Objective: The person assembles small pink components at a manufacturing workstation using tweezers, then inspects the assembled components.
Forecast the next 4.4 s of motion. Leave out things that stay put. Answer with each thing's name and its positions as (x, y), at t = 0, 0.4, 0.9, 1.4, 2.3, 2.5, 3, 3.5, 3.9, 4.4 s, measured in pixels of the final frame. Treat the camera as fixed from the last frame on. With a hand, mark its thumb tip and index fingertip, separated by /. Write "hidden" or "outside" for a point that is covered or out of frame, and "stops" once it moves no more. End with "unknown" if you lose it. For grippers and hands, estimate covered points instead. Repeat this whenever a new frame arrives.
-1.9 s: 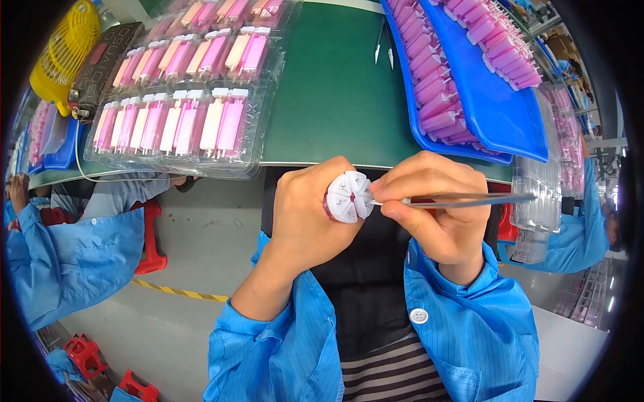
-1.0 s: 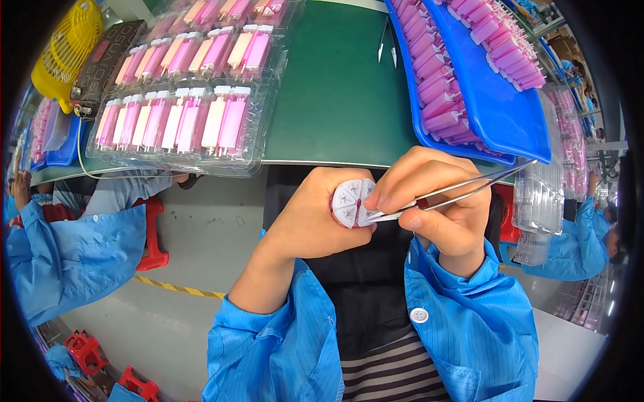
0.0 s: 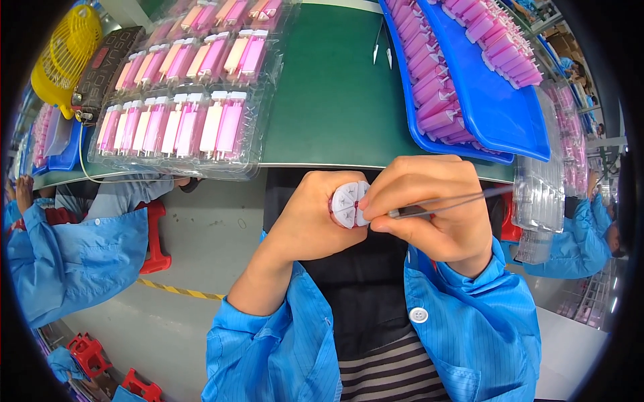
metal tweezers with white tips: (441, 204) (450, 220) (438, 179) (408, 190) (395, 200) (393, 189) (365, 152) (376, 176) (378, 188) (384, 186)
bundle of pink components with white caps: (350, 205) (350, 192) (252, 88) (173, 16) (156, 24) stops
left hand: (368, 227)/(366, 210) (372, 210)/(367, 188) (296, 104)/(274, 93) (200, 16)/(165, 30) outside unknown
right hand: (374, 226)/(376, 213) (394, 234)/(385, 192) (411, 182)/(407, 142) (368, 181)/(366, 156) (356, 190)/(358, 168) (352, 176)/(354, 155) (353, 176)/(361, 159) (346, 159)/(349, 140) (347, 175)/(351, 153) (351, 170)/(355, 155)

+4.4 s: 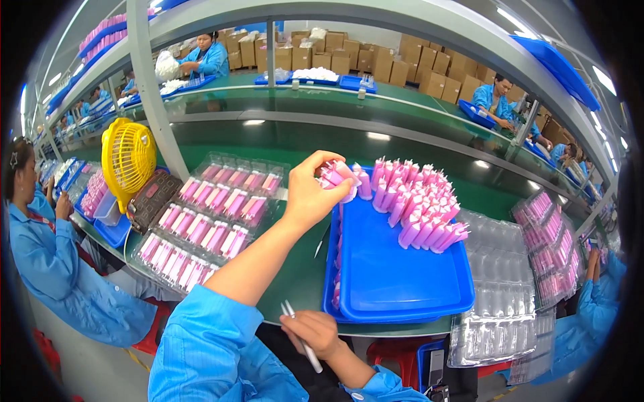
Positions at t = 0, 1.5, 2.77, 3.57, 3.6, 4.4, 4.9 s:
metal tweezers with white tips: (303, 338) (328, 339) (325, 335) (302, 330) (302, 330) (305, 351) (300, 334)
bundle of pink components with white caps: (338, 180) (289, 322) (278, 336) (285, 342) (285, 342) (291, 343) (291, 345)
left hand: (349, 182)/(341, 163) (288, 325)/(282, 292) (291, 342)/(282, 331) (294, 355)/(291, 345) (294, 355)/(291, 345) (298, 357)/(294, 344) (294, 361)/(298, 345)
right hand: (284, 325)/(282, 317) (300, 347)/(320, 320) (313, 341)/(307, 327) (277, 343)/(275, 336) (277, 343)/(275, 336) (275, 352)/(271, 345) (275, 348)/(272, 339)

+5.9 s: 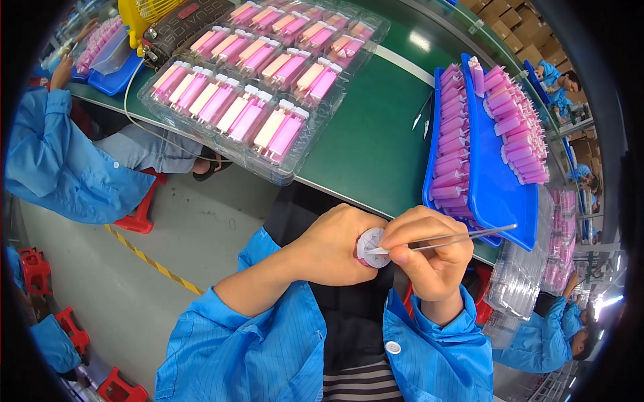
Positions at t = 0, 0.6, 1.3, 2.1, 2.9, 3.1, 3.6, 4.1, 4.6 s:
metal tweezers with white tips: (441, 239) (447, 239) (446, 240) (451, 242) (449, 237) (449, 236) (443, 252) (455, 238) (451, 237)
right hand: (385, 251)/(391, 240) (395, 244)/(399, 231) (392, 243)/(396, 233) (395, 247)/(401, 232) (399, 240)/(402, 227) (399, 240)/(401, 229) (391, 247)/(398, 236) (414, 234)/(414, 221) (408, 233)/(412, 224)

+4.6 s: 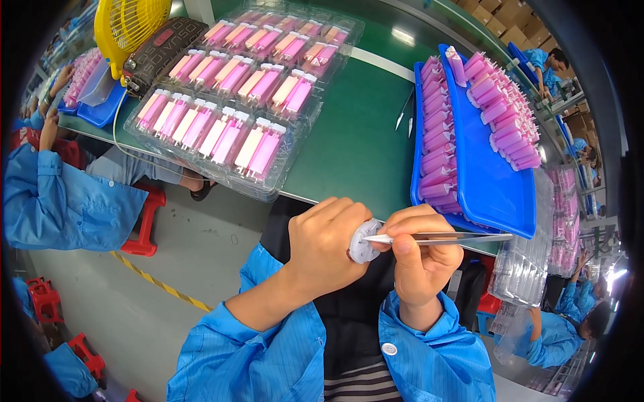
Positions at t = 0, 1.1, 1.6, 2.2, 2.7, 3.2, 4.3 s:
bundle of pink components with white caps: (366, 241) (362, 243) (362, 243) (359, 237) (354, 240) stops
left hand: (376, 233)/(364, 225) (373, 236)/(363, 225) (369, 232)/(361, 225) (364, 227)/(358, 220) (367, 214)/(359, 214) (363, 212)/(356, 211) (365, 218)/(355, 213)
right hand: (392, 238)/(395, 229) (389, 236)/(390, 224) (390, 234)/(391, 226) (369, 236)/(378, 224) (390, 236)/(390, 226) (381, 233)/(381, 224) (390, 230)/(392, 218)

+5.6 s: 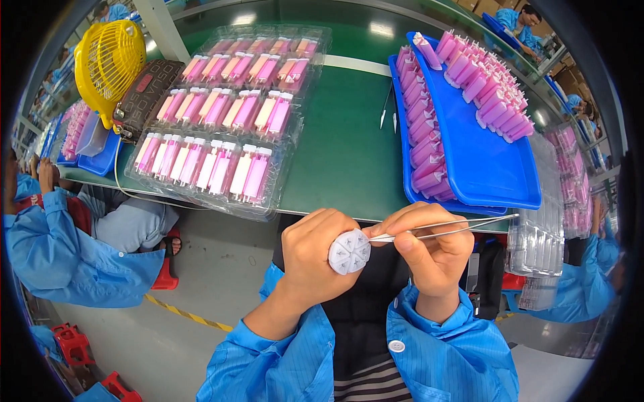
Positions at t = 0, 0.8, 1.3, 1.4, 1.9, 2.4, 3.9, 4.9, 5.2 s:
metal tweezers with white tips: (443, 227) (438, 222) (437, 216) (438, 219) (441, 233) (439, 246) (438, 246) (426, 247) (425, 254)
bundle of pink components with white caps: (349, 251) (352, 250) (345, 250) (346, 249) (349, 252) (351, 255) (334, 250) (338, 256) (339, 255)
left hand: (364, 243)/(356, 236) (364, 240)/(355, 236) (363, 242)/(353, 234) (363, 242)/(353, 234) (365, 248)/(355, 239) (360, 240)/(352, 237) (344, 219)/(335, 222) stops
right hand: (388, 238)/(388, 226) (382, 234)/(383, 225) (386, 235)/(382, 225) (396, 231)/(390, 218) (389, 242)/(387, 230) (381, 247)/(384, 232) (424, 258)/(406, 223) (386, 245)/(381, 237) (373, 248)/(374, 239)

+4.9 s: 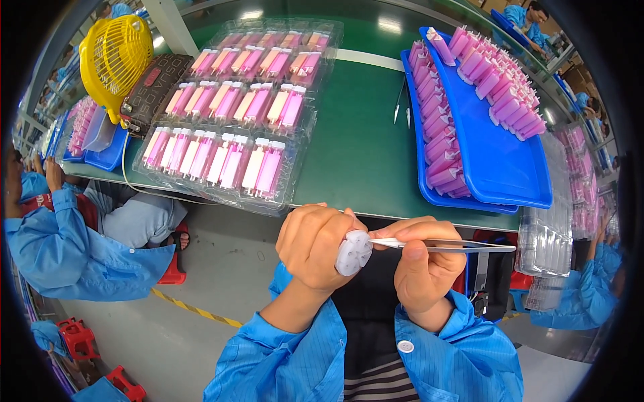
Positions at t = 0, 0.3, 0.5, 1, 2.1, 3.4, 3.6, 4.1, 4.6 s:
metal tweezers with white tips: (443, 245) (442, 252) (438, 270) (442, 245) (442, 242) (450, 228) (448, 221) (445, 216) (445, 212)
bundle of pink components with white caps: (353, 252) (354, 252) (354, 253) (347, 243) (354, 246) (357, 237) (358, 236) (360, 234) hidden
left hand: (354, 211)/(350, 217) (357, 213)/(350, 220) (357, 215)/(351, 222) (364, 214)/(348, 215) (364, 218)/(350, 219) (374, 235)/(361, 226) stops
right hand: (403, 242)/(397, 234) (390, 245)/(391, 236) (374, 250)/(383, 240) (396, 248)/(394, 236) (383, 241)/(386, 232) (391, 242)/(393, 232) (392, 240)/(394, 231) (389, 237)/(390, 230) (391, 233)/(392, 226)

